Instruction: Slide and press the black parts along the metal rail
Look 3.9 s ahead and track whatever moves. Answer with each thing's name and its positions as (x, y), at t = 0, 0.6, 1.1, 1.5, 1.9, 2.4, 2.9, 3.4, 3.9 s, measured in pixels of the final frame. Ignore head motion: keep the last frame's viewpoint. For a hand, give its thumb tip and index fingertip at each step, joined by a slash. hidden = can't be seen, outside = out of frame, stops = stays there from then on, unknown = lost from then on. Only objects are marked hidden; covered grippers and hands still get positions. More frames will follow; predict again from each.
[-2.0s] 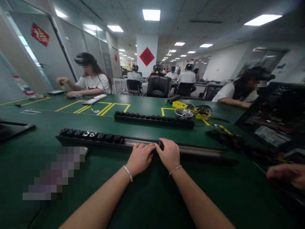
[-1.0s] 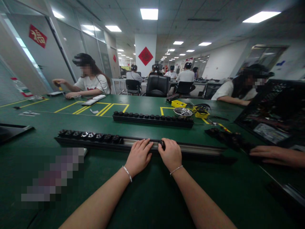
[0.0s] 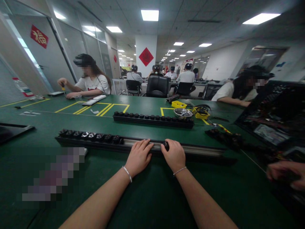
small black plastic rail part: (166, 145) (169, 145) (171, 145) (172, 145) (174, 145) (176, 145) (178, 145) stops
right hand: (163, 144)/(165, 142) (166, 144)/(167, 143) (169, 145)/(169, 143) (169, 145)/(170, 144) (171, 145)/(172, 144) (173, 145)/(173, 144) (177, 145)/(177, 144) (176, 145)/(177, 142) (177, 146)/(179, 140)

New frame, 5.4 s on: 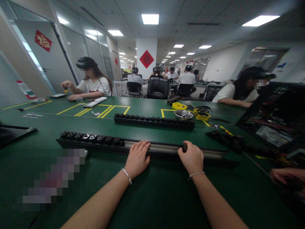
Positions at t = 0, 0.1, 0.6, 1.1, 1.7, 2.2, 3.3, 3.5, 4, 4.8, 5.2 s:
small black plastic rail part: (185, 148) (186, 148) (187, 147) (189, 149) (191, 148) (193, 148) (197, 149) (197, 149) (200, 150) (203, 150) (204, 150)
right hand: (183, 148)/(184, 143) (183, 148)/(185, 143) (184, 148)/(186, 143) (186, 148)/(187, 143) (188, 148)/(190, 142) (190, 148)/(193, 142) (193, 149)/(197, 143) (194, 149)/(198, 143) (197, 149)/(199, 143) (200, 150)/(204, 144) (201, 150)/(204, 143)

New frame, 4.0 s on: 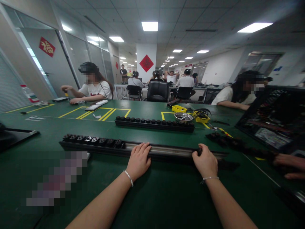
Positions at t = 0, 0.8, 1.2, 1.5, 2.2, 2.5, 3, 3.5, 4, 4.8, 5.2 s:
small black plastic rail part: (200, 151) (203, 152) (204, 152) (206, 152) (209, 152) (210, 152) (212, 152) (215, 153) (218, 153) (222, 154) (224, 154)
right hand: (197, 151)/(199, 145) (200, 151)/(203, 145) (201, 151)/(204, 145) (202, 151)/(205, 145) (206, 152)/(208, 145) (207, 152)/(209, 146) (208, 152)/(210, 147) (211, 152)/(213, 148) (214, 153)/(216, 148) (217, 153)/(219, 149) (219, 153)/(221, 150)

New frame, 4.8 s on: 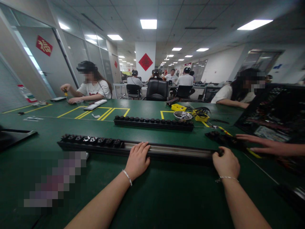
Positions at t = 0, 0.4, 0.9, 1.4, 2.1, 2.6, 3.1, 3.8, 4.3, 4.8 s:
small black plastic rail part: (221, 152) (223, 152) (226, 153) (228, 154) (232, 154) (235, 155) (239, 155) (246, 159) hidden hidden
right hand: (216, 152)/(218, 148) (218, 152)/(221, 148) (220, 152)/(223, 149) (222, 153)/(227, 150) (225, 152)/(231, 150) (227, 153)/(233, 151) (231, 153)/(237, 151) (237, 156)/(243, 156) unknown

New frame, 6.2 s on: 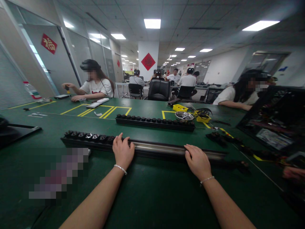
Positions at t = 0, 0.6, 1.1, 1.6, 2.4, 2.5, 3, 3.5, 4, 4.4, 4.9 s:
small black rail part with glossy square top: (122, 140) (122, 140) (123, 142) (124, 142) (126, 143) (126, 143) (128, 143) (130, 143) (132, 143) (134, 143) (135, 143)
left hand: (131, 143)/(129, 138) (129, 142)/(126, 136) (128, 144)/(119, 135) (127, 145)/(122, 137) (128, 145)/(124, 138) (128, 145)/(125, 138) (129, 145)/(126, 138) (129, 146)/(128, 138) (130, 146)/(130, 140) (132, 147)/(132, 140) (134, 148)/(134, 142)

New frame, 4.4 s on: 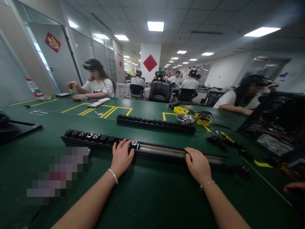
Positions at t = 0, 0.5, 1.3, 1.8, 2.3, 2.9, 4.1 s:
small black rail part with glossy square top: (134, 144) (136, 144) (139, 145) (141, 146) (142, 146) (143, 146) (147, 147)
left hand: (132, 148)/(132, 141) (134, 150)/(134, 143) (138, 151)/(137, 143) (139, 152)/(138, 144) (140, 152)/(139, 144) (141, 152)/(140, 144) (143, 154)/(144, 148)

